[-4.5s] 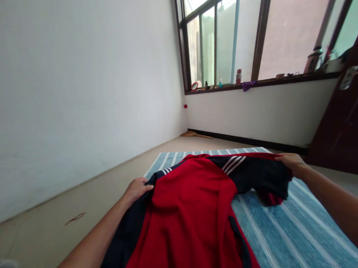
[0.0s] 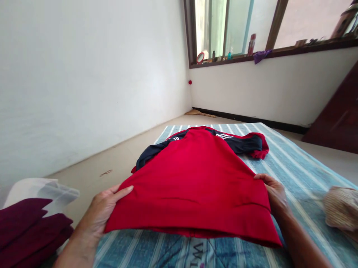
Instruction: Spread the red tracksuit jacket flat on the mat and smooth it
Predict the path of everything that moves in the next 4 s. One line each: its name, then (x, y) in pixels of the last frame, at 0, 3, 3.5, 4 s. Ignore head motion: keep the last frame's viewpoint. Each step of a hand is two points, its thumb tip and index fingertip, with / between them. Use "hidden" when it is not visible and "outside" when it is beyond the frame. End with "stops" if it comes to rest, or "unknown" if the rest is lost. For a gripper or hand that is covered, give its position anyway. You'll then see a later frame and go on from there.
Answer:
red and navy tracksuit jacket: (198, 182) (198, 172) stops
left hand: (138, 192)/(138, 184) (185, 213)/(183, 197) (186, 209)/(185, 196) (203, 155)/(203, 151)
right hand: (253, 183)/(255, 180) (202, 249)/(198, 245) (207, 199)/(206, 196) (207, 152)/(204, 154)

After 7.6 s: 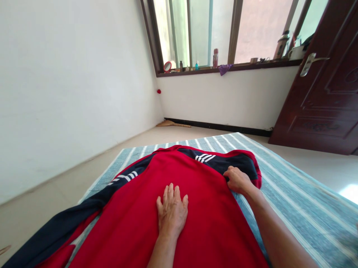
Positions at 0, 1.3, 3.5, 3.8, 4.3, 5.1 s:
red and navy tracksuit jacket: (173, 205) (174, 206) (167, 226) (168, 226) (167, 227) (165, 231)
right hand: (230, 180)/(225, 182) (214, 171)/(210, 170) (175, 194)/(174, 195) stops

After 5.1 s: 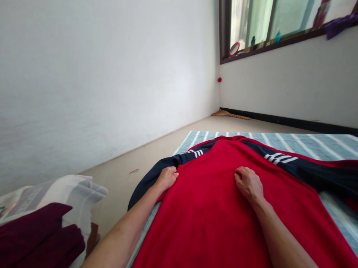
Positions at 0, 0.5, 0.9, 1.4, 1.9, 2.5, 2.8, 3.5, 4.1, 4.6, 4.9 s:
left hand: (177, 174)/(175, 177) (181, 168)/(179, 173) (181, 166)/(178, 165) (181, 169)/(176, 171) (175, 175)/(174, 175) (196, 192)/(198, 183) (195, 194)/(196, 182) (194, 198)/(192, 182) (194, 195)/(189, 180) (194, 196)/(190, 180) (196, 183)/(196, 172)

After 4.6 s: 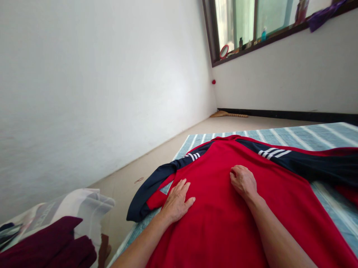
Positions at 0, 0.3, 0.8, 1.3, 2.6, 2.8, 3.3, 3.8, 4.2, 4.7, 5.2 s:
left hand: (193, 198)/(190, 183) (195, 185)/(194, 175) (185, 164)/(182, 160) (181, 164)/(181, 161) (191, 175)/(189, 167) (193, 175)/(189, 167) (196, 174)/(189, 168) (195, 175)/(190, 169) (193, 179)/(188, 170) (190, 184)/(183, 174) (188, 185)/(183, 175)
right hand: (232, 173)/(231, 176) (231, 172)/(230, 175) (214, 180)/(213, 175) (216, 182)/(214, 178) (216, 181)/(213, 181) (216, 181)/(213, 181) (217, 181)/(214, 179) (217, 181)/(215, 179) (243, 187)/(247, 177) (269, 197)/(272, 184) (267, 196)/(270, 184)

